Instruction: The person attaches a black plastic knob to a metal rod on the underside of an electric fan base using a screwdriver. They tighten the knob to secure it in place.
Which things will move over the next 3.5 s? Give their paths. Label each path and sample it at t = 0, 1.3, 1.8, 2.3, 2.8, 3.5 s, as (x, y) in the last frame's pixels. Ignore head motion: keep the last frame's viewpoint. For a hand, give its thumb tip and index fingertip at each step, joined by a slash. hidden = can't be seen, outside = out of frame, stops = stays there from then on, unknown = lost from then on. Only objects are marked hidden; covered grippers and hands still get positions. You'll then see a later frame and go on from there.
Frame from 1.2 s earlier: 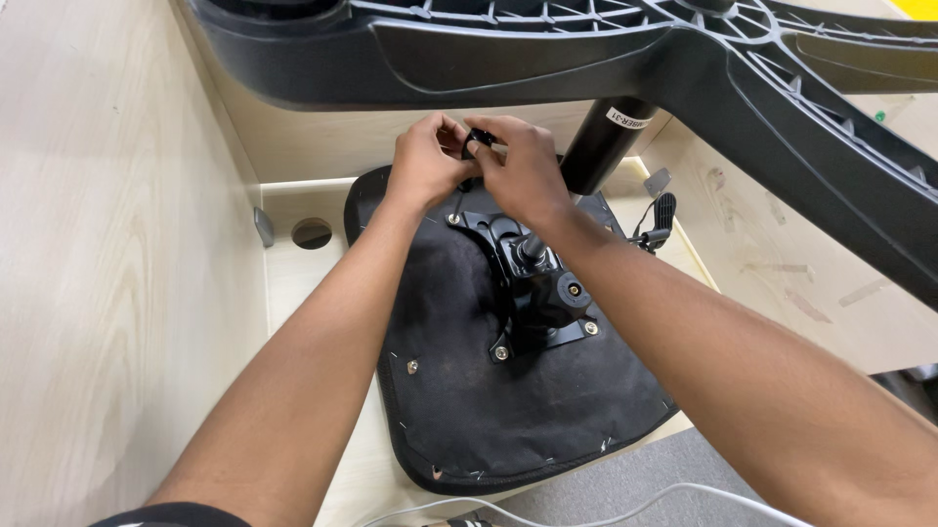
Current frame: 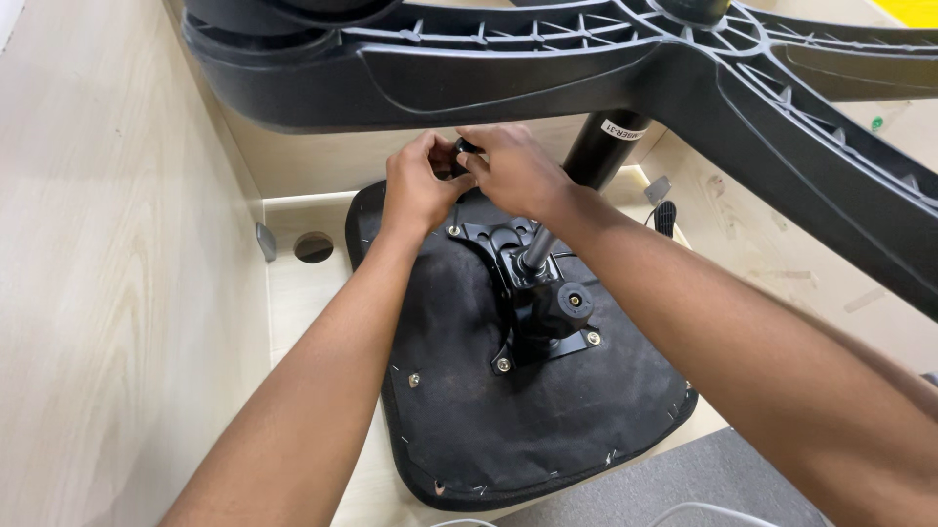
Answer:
black-handled screwdriver: (462, 161) (468, 163) (472, 167) (473, 171) (470, 178) (482, 171)
left hand: (475, 177)/(454, 160) (484, 179)/(486, 151) (481, 192)/(469, 162) (480, 195)/(473, 163) (468, 193)/(482, 169) (470, 194)/(471, 171)
right hand: (459, 159)/(458, 139) (472, 157)/(487, 134) (472, 168)/(471, 147) (470, 178)/(475, 150) (459, 156)/(494, 155) (477, 178)/(484, 148)

